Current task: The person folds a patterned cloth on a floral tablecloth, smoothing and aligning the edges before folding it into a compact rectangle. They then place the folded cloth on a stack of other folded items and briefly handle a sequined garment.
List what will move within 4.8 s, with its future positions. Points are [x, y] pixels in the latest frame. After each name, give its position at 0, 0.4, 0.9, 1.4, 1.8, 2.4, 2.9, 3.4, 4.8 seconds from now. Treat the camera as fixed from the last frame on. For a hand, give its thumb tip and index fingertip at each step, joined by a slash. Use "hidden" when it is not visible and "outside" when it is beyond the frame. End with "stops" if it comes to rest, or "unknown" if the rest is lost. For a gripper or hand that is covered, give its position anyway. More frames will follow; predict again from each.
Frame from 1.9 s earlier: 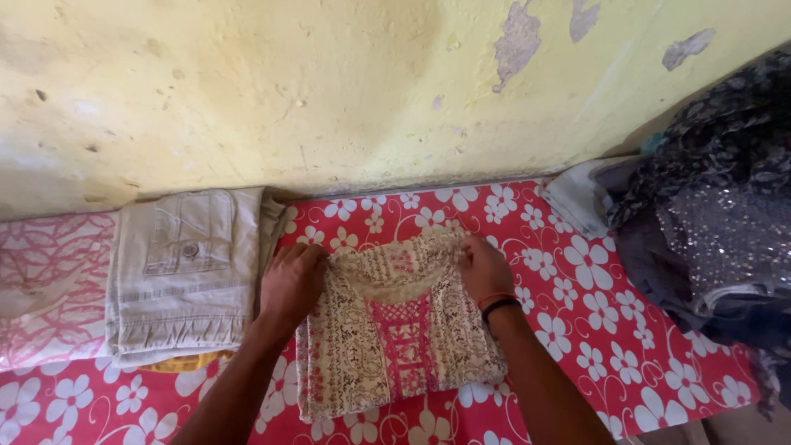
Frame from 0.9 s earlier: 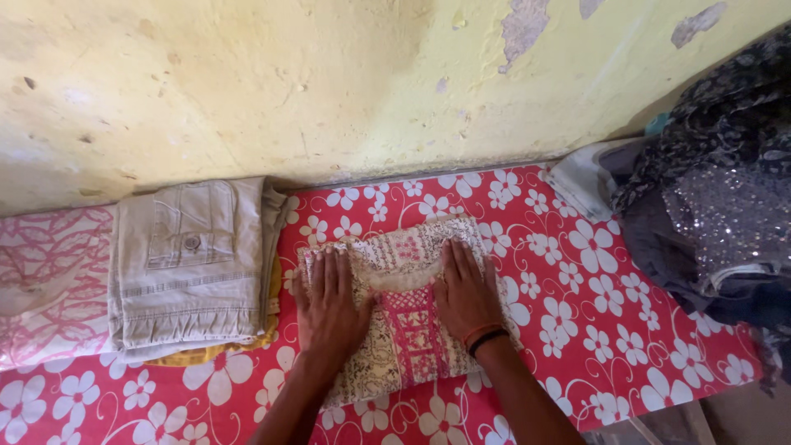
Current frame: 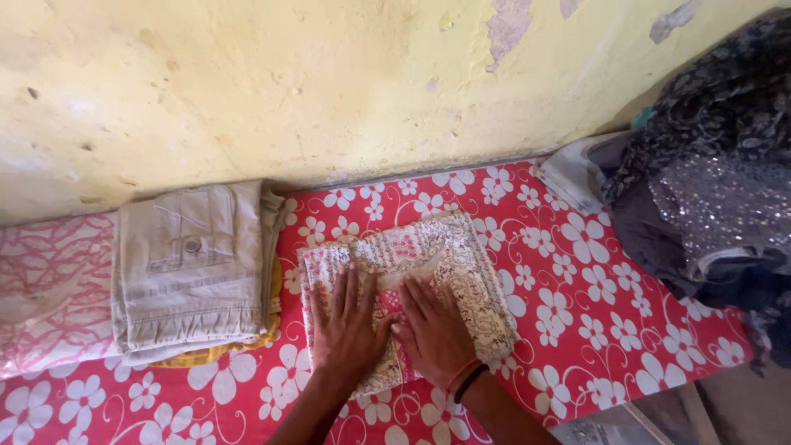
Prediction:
left hand: [394, 315]/[371, 273] [399, 322]/[375, 278] [381, 334]/[351, 288] [388, 287]/[352, 249] [377, 272]/[342, 236] [378, 272]/[347, 238] [399, 282]/[373, 241] [402, 278]/[378, 235] [386, 331]/[358, 282]
right hand: [396, 326]/[405, 282] [446, 297]/[459, 258] [452, 308]/[465, 269] [431, 283]/[439, 247] [398, 265]/[408, 228] [387, 261]/[395, 224] [421, 257]/[428, 223] [427, 244]/[433, 211] [479, 301]/[485, 266]

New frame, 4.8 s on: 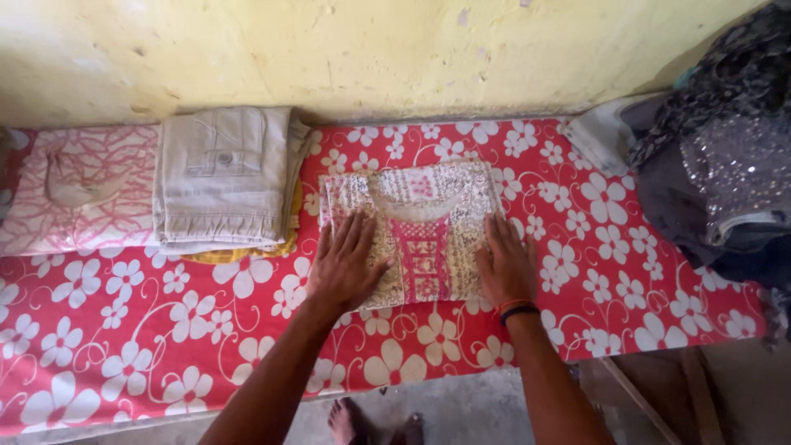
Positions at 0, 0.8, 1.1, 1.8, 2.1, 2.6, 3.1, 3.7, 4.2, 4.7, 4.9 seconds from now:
left hand: [388, 261]/[366, 215] [368, 259]/[346, 222] [371, 262]/[346, 223] [366, 260]/[341, 216] [398, 250]/[373, 210] [393, 244]/[372, 205] [396, 252]/[371, 211] [393, 251]/[371, 213] [396, 247]/[374, 209] [392, 226]/[362, 187] [393, 224]/[363, 186]
right hand: [482, 248]/[491, 216] [480, 249]/[489, 217] [476, 245]/[488, 211] [517, 245]/[533, 218] [436, 253]/[444, 216] [434, 251]/[445, 215] [444, 245]/[454, 209] [444, 248]/[455, 212] [445, 249]/[454, 212] [445, 247]/[455, 211] [442, 216]/[450, 183]

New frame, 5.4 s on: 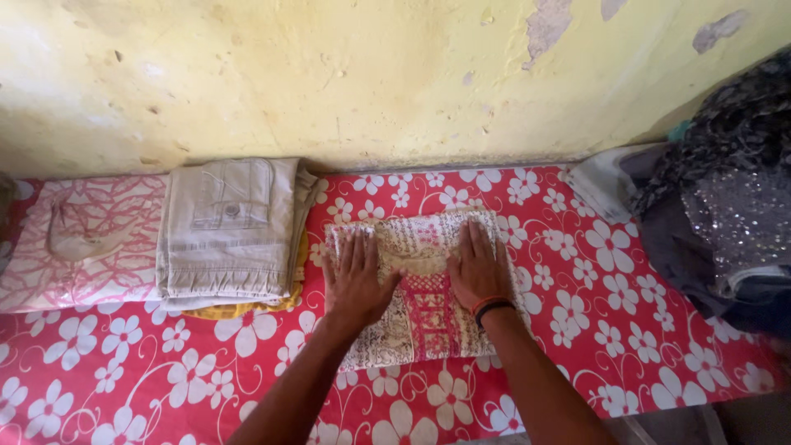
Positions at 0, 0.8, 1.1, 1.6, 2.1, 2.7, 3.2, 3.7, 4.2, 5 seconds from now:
cream patterned top with pink embroidery: [424, 289] [421, 282] [423, 284] [423, 281] [423, 281] [430, 285] [434, 251] [424, 287] [422, 300] [416, 315]
left hand: [404, 265]/[374, 227] [399, 258]/[370, 219] [347, 265]/[329, 242] [357, 291]/[322, 284] [359, 295]/[354, 300] [371, 306]/[373, 288] [337, 239]/[346, 233] [347, 319]/[341, 287] [333, 350]/[317, 317] [383, 289]/[350, 248]
right hand: [454, 255]/[468, 222] [452, 248]/[468, 218] [517, 258]/[518, 252] [495, 281]/[517, 287] [496, 293]/[494, 275] [500, 297]/[494, 271] [535, 235]/[523, 233] [513, 316]/[513, 275] [517, 328]/[531, 291] [452, 287]/[471, 253]

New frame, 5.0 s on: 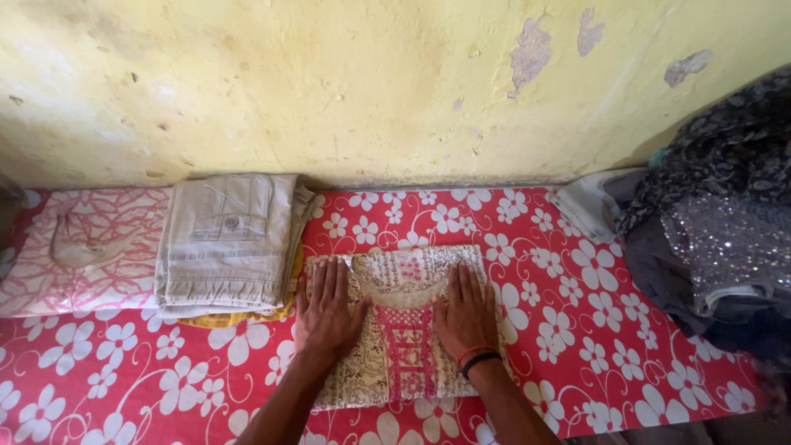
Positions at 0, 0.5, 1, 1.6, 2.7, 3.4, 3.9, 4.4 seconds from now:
left hand: [368, 298]/[338, 258] [374, 304]/[345, 265] [387, 331]/[352, 290] [387, 333]/[355, 292] stops
right hand: [437, 298]/[456, 265] [442, 295]/[459, 261] [433, 329]/[445, 291] [413, 318]/[426, 276] [415, 334]/[424, 294] stops

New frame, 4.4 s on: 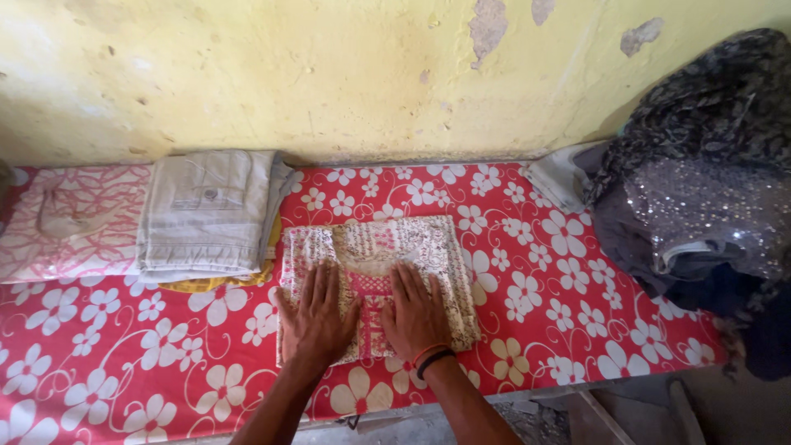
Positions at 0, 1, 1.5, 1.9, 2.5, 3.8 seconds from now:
cream patterned top with pink embroidery: [376, 288] [378, 288] [377, 288] [372, 293] [378, 292] [369, 307]
left hand: [359, 301]/[333, 264] [361, 300]/[333, 264] [312, 292]/[288, 258] [307, 295]/[278, 304] [321, 290]/[311, 276] [313, 261]/[294, 245]
right hand: [388, 303]/[397, 265] [390, 304]/[398, 265] [452, 273]/[454, 266] [441, 280]/[465, 281] [435, 290]/[441, 262] [435, 270]/[444, 250]

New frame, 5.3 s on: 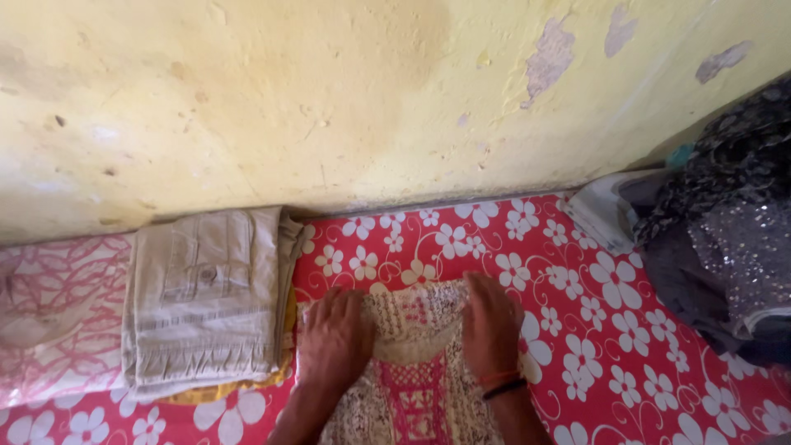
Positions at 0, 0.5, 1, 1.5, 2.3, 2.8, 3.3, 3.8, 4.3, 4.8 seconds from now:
left hand: [376, 321]/[359, 295] [364, 294]/[349, 292] [397, 360]/[367, 305] [400, 369]/[383, 320] [384, 387]/[353, 337] [394, 382]/[360, 334] [393, 380]/[359, 333] [318, 396]/[281, 388] [339, 411]/[319, 395] [340, 417]/[336, 399]
right hand: [462, 305]/[466, 275] [477, 279]/[478, 272] [426, 331]/[440, 292] [430, 339]/[438, 300] [467, 372]/[480, 329] [427, 365]/[437, 324] [461, 370]/[476, 325] [521, 368]/[530, 351] [497, 389]/[503, 362] [501, 381]/[500, 351]

